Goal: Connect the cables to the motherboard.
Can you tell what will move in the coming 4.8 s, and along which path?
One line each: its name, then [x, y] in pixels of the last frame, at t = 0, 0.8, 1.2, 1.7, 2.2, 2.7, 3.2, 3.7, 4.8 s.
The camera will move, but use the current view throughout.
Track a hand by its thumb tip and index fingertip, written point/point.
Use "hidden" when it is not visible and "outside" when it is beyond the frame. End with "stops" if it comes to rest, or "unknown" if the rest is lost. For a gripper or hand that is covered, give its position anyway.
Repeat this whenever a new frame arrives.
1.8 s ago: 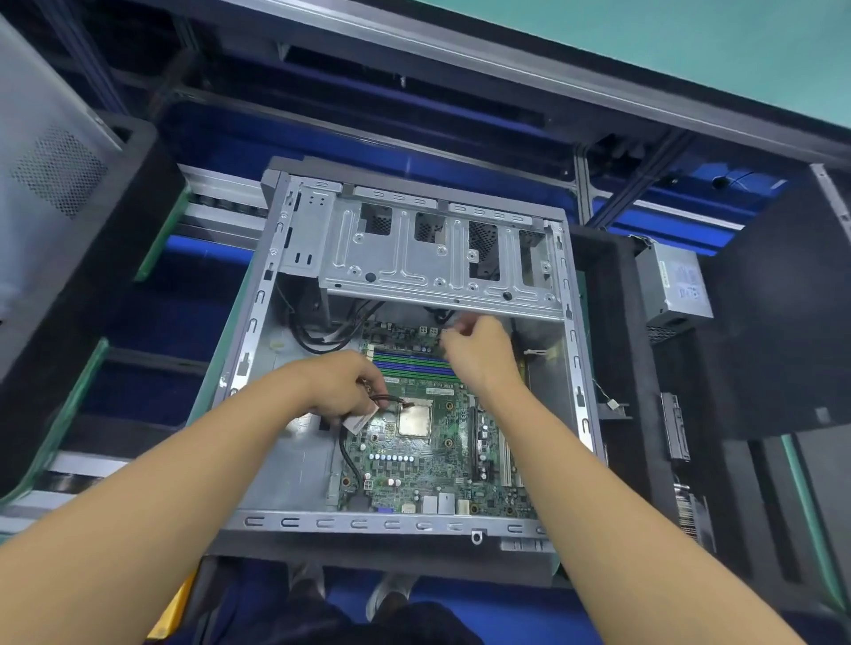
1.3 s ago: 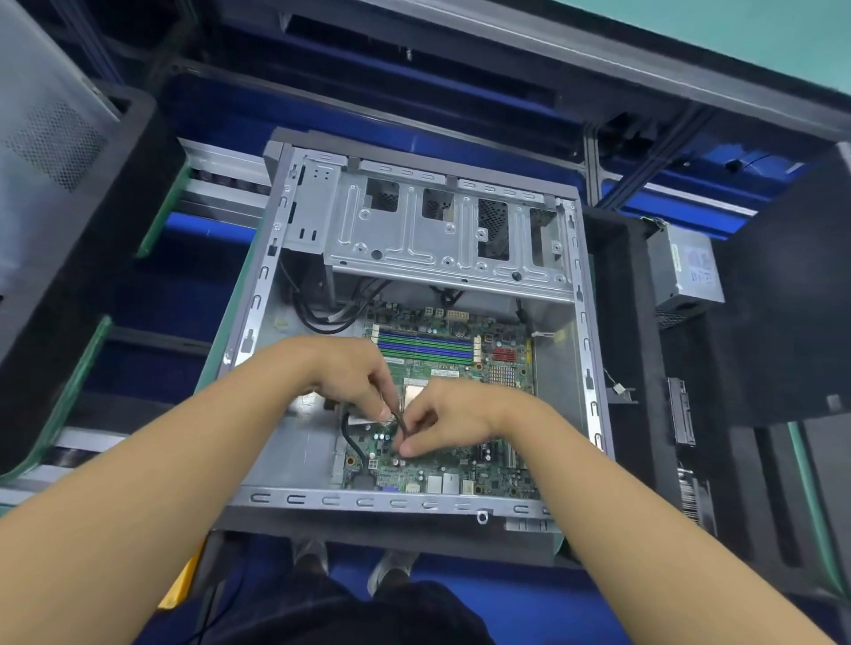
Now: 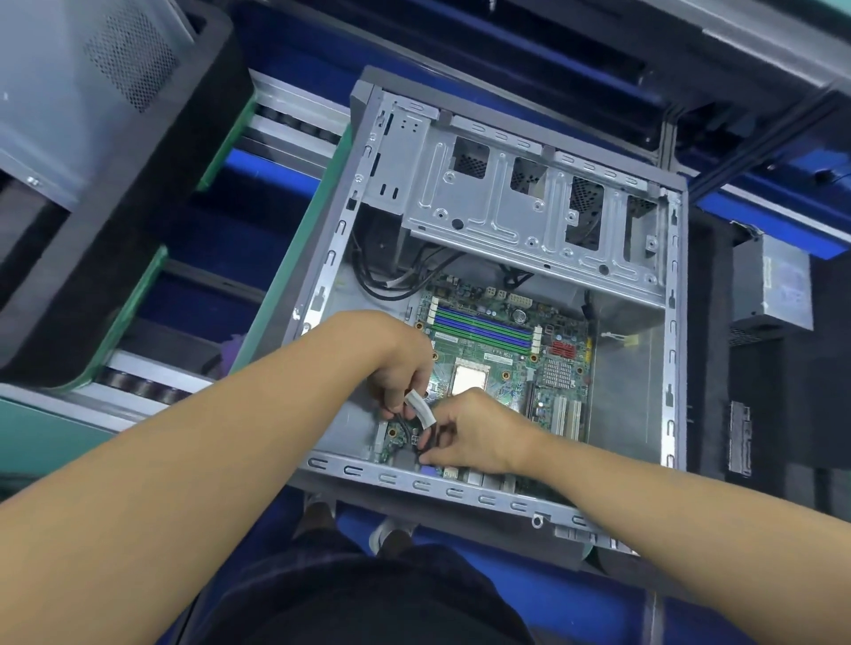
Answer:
black cable with yellow connector: [513, 278] [513, 278] [513, 278] [513, 278] [513, 278] hidden hidden hidden [526, 362]
left hand: [394, 411]/[408, 415] [396, 410]/[412, 412] [393, 412]/[408, 413] [395, 413]/[410, 412] [392, 412]/[411, 411] [485, 276]/[462, 282] [476, 280]/[456, 296] [481, 285]/[457, 293] [488, 324]/[509, 298]
right hand: [420, 457]/[425, 446] [422, 451]/[428, 443] [422, 454]/[419, 436] [429, 448]/[429, 443] [429, 448]/[431, 442] [515, 352]/[507, 351] [542, 308]/[548, 312] [531, 238]/[544, 221] [497, 428]/[538, 443]

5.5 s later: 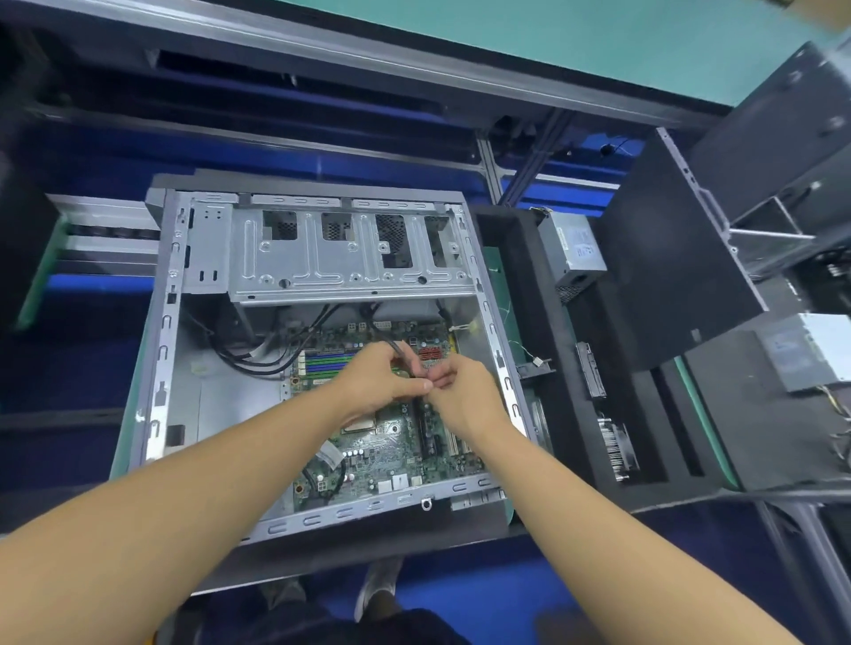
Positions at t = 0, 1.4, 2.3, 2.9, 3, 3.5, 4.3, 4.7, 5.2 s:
black cable with yellow connector: [394, 346] [421, 329] [420, 333] [422, 334] [421, 334] [420, 337] [424, 323] [420, 330] [427, 324]
left hand: [430, 389]/[419, 379] [459, 351]/[454, 333] [456, 351]/[450, 346] [456, 350]/[451, 345] [456, 352]/[451, 346] stops
right hand: [426, 385]/[430, 378] [416, 447]/[404, 443] [418, 451]/[410, 451] [416, 454]/[409, 450] [415, 453]/[407, 449] [414, 453]/[408, 449] [408, 451]/[403, 449] stops

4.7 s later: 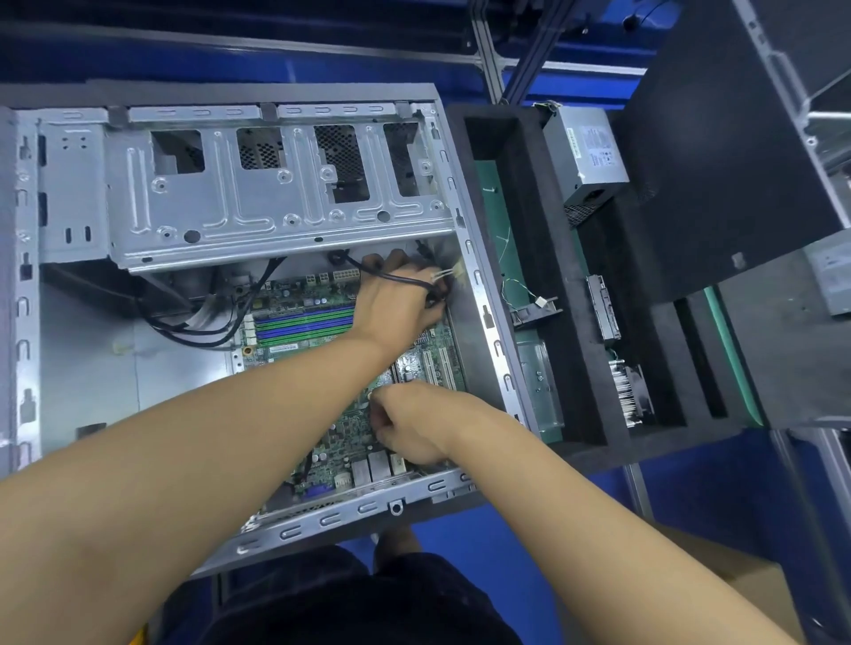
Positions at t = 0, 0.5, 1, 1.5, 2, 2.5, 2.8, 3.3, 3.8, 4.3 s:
black cable with yellow connector: [395, 278] [406, 269] [398, 281] [375, 287] [385, 270] [355, 280] [301, 282] [341, 274] [328, 274] [314, 276]
left hand: [440, 303]/[433, 294] [438, 306]/[432, 298] [440, 302]/[435, 293] [445, 309]/[429, 294] [445, 299]/[436, 296] [441, 317]/[430, 277] [408, 296]/[401, 290] [395, 240]/[396, 240] [397, 244]/[391, 259] [394, 249]/[384, 294]
right hand: [383, 424]/[381, 421] [385, 422]/[380, 422] [381, 421]/[381, 423] [402, 408]/[401, 408] [402, 409]/[400, 412] [400, 410]/[400, 412] [424, 345]/[432, 336] [446, 308]/[450, 296] [441, 300]/[439, 307] [441, 298]/[441, 304]

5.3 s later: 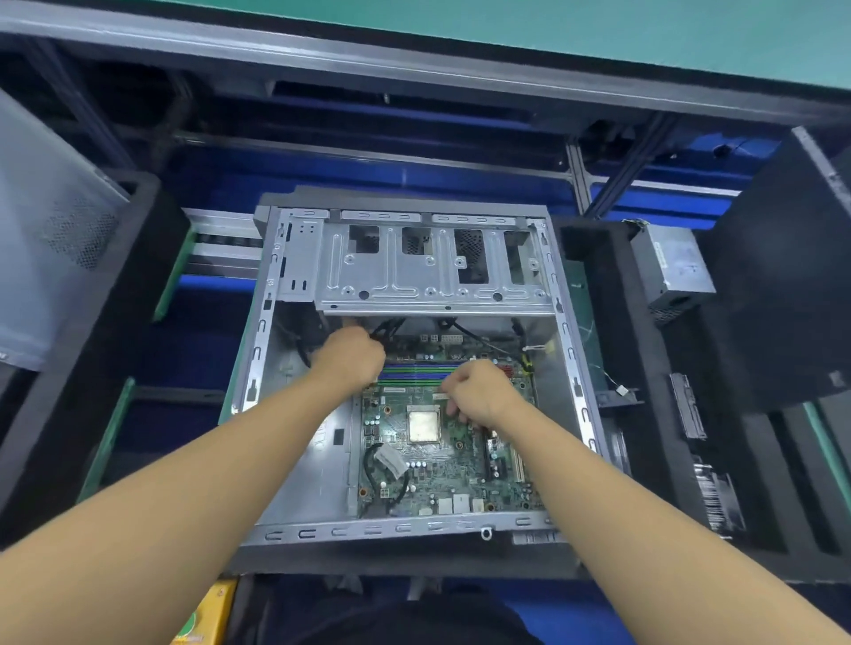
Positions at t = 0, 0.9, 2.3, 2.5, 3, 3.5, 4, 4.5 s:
zip-tied black cable bundle with orange connector: [372, 339] [417, 402] [463, 400] [457, 368] [460, 360] [494, 364] [515, 371] [519, 374]
left hand: [367, 353]/[365, 364] [419, 394]/[402, 421] [449, 415]/[461, 420] [438, 394]/[447, 397] [443, 393]/[450, 385] [481, 391]/[481, 387] [509, 386]/[497, 381] [490, 446]/[474, 429]
right hand: [451, 388]/[440, 392] [427, 370]/[425, 378] [492, 321]/[500, 321] [468, 363]/[472, 356] [435, 347]/[420, 334] [493, 365]/[474, 375] [484, 401]/[495, 388] [496, 401]/[507, 379]

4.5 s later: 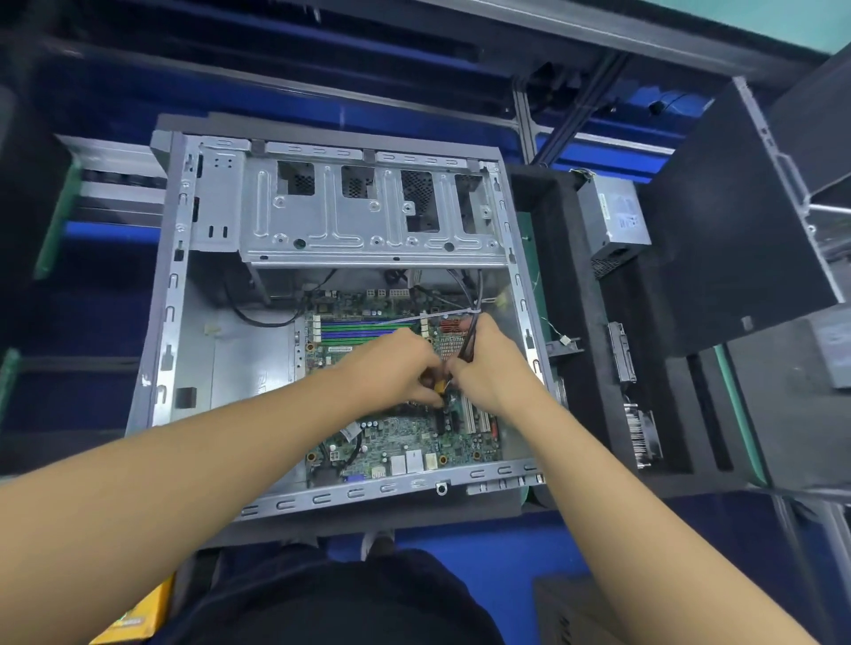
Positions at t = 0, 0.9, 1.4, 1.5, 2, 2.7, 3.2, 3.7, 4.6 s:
zip-tied black cable bundle with orange connector: [471, 328] [505, 353] [507, 363] [508, 365] [510, 374] [508, 368] [513, 373] [513, 378] [507, 378]
left hand: [442, 402]/[426, 386] [475, 402]/[468, 398] [505, 433]/[484, 410] [506, 435]/[486, 412] [507, 442]/[487, 424] [509, 440]/[482, 424] [509, 437]/[489, 425] [505, 438]/[481, 429] [502, 438]/[478, 430]
right hand: [449, 356]/[459, 333] [399, 425]/[408, 459] [545, 319]/[533, 331] stops

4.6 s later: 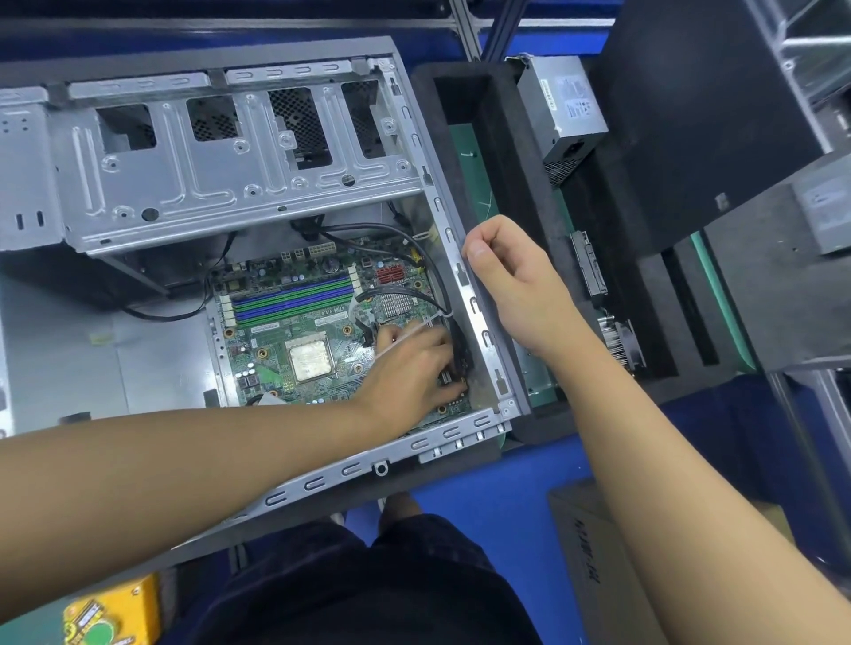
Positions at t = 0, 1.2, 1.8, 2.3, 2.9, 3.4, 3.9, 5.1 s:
zip-tied black cable bundle with orange connector: [449, 323] [447, 323] [451, 319] [452, 317] [447, 316] [408, 262] stops
thin black cable with green connector: [172, 318] [172, 318] [172, 318] [172, 318] [172, 318] [149, 308] [149, 321] [243, 324]
left hand: [466, 385]/[438, 382] [458, 388]/[431, 367] [460, 390]/[434, 378] [463, 389]/[435, 371] [465, 396]/[438, 360] [260, 254]/[250, 278] [291, 236]/[288, 244] [252, 281]/[285, 282]
right hand: [471, 245]/[465, 261] [467, 243]/[463, 259] [469, 244]/[465, 261] [468, 242]/[466, 260] [458, 236]/[454, 250] [302, 280]/[309, 268] [307, 267]/[327, 256] [254, 324]/[243, 288]

